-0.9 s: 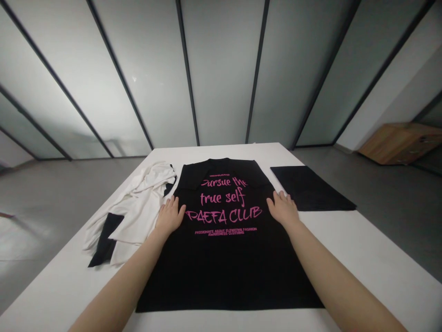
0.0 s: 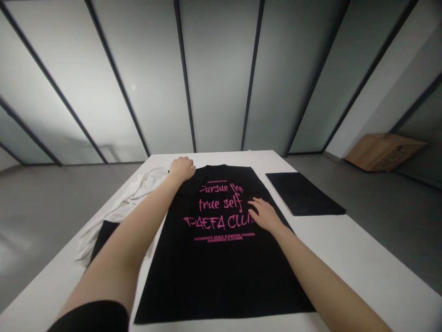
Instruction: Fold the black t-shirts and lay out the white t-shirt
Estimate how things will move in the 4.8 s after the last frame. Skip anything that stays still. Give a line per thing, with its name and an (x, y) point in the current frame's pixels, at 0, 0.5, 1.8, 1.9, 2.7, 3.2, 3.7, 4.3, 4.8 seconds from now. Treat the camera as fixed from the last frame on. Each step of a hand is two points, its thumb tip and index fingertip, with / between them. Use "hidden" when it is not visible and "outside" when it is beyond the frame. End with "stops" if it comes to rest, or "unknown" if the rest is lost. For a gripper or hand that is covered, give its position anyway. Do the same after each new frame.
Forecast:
black t-shirt with pink lettering: (221, 226) (221, 226) (221, 226) (221, 226) (223, 232) (226, 233) (227, 234) (223, 236) (214, 233)
left hand: (193, 166)/(191, 166) (222, 174)/(220, 176) (172, 235)/(173, 226) (169, 239)/(170, 229) (171, 248)/(172, 235) (229, 226)/(226, 221) (266, 199)/(264, 199) (273, 200)/(265, 187) (228, 184)/(222, 177)
right hand: (250, 209)/(248, 203) (250, 210)/(247, 203) (263, 206)/(262, 199) (268, 207)/(268, 200) (280, 220)/(286, 211) (290, 239)/(293, 217) (306, 251)/(291, 243) (284, 268)/(268, 237) (248, 273)/(233, 251)

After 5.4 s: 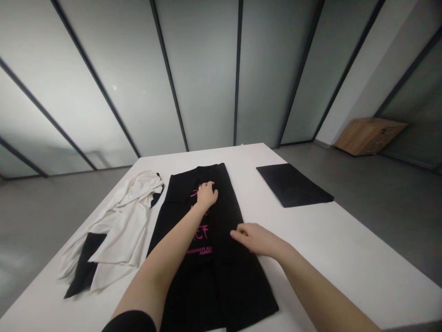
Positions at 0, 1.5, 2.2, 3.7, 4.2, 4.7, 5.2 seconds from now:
left hand: (216, 191)/(215, 185) (215, 186)/(213, 181) (211, 189)/(210, 186) (212, 193)/(209, 187) (243, 208)/(232, 196) (267, 256)/(252, 227) (288, 294)/(267, 252)
right hand: (231, 239)/(239, 246) (235, 226)/(231, 222) (250, 237)/(242, 227) (228, 309)/(208, 265) (252, 221)/(245, 231) (245, 219)/(239, 226) (221, 215)/(217, 202)

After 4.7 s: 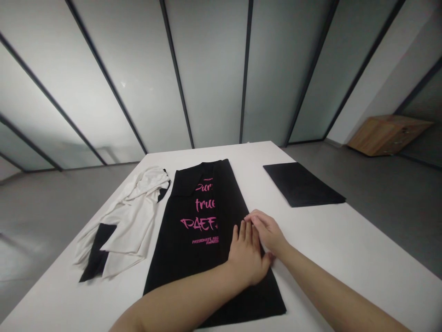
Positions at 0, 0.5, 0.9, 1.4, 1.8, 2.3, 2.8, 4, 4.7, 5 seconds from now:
black t-shirt with pink lettering: (209, 227) (209, 227) (208, 227) (208, 229) (210, 231) (210, 233) (217, 241) (219, 237) (224, 227) (225, 217)
left hand: (273, 254)/(258, 225) (294, 293)/(273, 250) (291, 319)/(270, 305) (288, 328)/(270, 319) (255, 212)/(246, 217) (251, 223)/(249, 225) (268, 269)/(263, 268) (278, 270)/(269, 261) (221, 216)/(214, 207) (214, 208)/(206, 197)
right hand: (252, 216)/(245, 223) (227, 211)/(222, 199) (227, 204)/(223, 194) (227, 204)/(225, 196) (239, 188)/(234, 192) (243, 189)/(239, 189) (235, 203)/(233, 198) (240, 210)/(242, 198) (233, 191)/(237, 181) (230, 183)/(232, 173)

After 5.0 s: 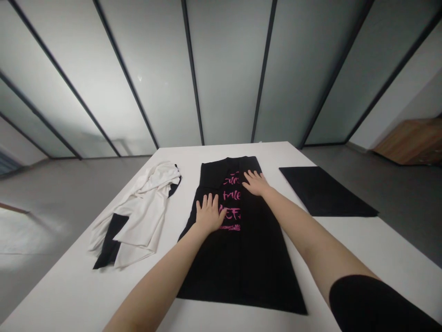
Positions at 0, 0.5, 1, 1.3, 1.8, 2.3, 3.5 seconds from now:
black t-shirt with pink lettering: (235, 218) (230, 204) (230, 212) stops
left hand: (225, 208)/(217, 196) (223, 195)/(211, 184) (232, 227)/(225, 208) (245, 261)/(237, 234) (260, 285)/(253, 279) (270, 309)/(259, 297) (196, 203)/(194, 195)
right hand: (242, 183)/(244, 173) (234, 184)/(240, 177) (235, 198)/(240, 191) (244, 208)/(246, 200) (242, 199)/(249, 190) (241, 198)/(248, 187) (261, 205)/(266, 194)

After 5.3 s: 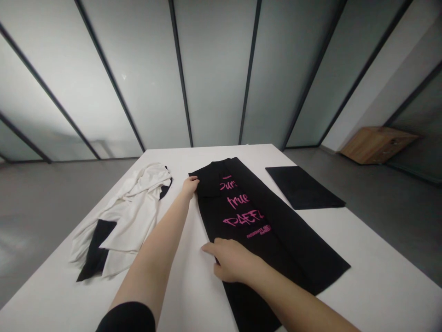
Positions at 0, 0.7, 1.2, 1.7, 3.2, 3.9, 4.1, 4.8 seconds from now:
black t-shirt with pink lettering: (254, 219) (236, 224) (235, 225) (228, 225) (242, 217) stops
left hand: (201, 180)/(200, 178) (176, 188)/(175, 181) unknown
right hand: (218, 266)/(203, 250) (209, 285)/(208, 289) (223, 303)/(215, 300) outside/(228, 321) (267, 256)/(273, 251) (223, 248)/(220, 226) (223, 242)/(221, 223) (231, 243)/(227, 235)

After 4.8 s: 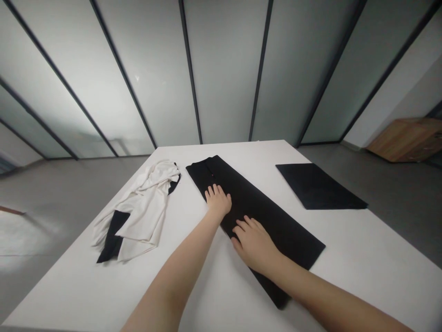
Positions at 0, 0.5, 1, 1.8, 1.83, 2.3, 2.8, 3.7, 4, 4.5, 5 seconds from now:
black t-shirt with pink lettering: (248, 212) (248, 212) (248, 212) (247, 212) (248, 212) (256, 205) (265, 212) (263, 212) (262, 214) (256, 213) (249, 212)
left hand: (226, 193)/(219, 187) (228, 194)/(217, 185) (229, 194)/(218, 184) (215, 195)/(222, 190) (214, 196)/(222, 191) (215, 197)/(222, 193) (214, 191)/(205, 183) (195, 186)/(190, 183) (203, 191)/(199, 186) (202, 190)/(198, 197) (193, 196)/(188, 202)
right hand: (235, 239)/(232, 231) (241, 255)/(230, 236) (239, 254)/(231, 235) (250, 253)/(235, 229) (251, 253)/(235, 229) (293, 238)/(267, 231) (278, 224)/(288, 234) (254, 224)/(249, 210) (255, 185)/(252, 180) (254, 187)/(256, 188) (226, 187)/(228, 188)

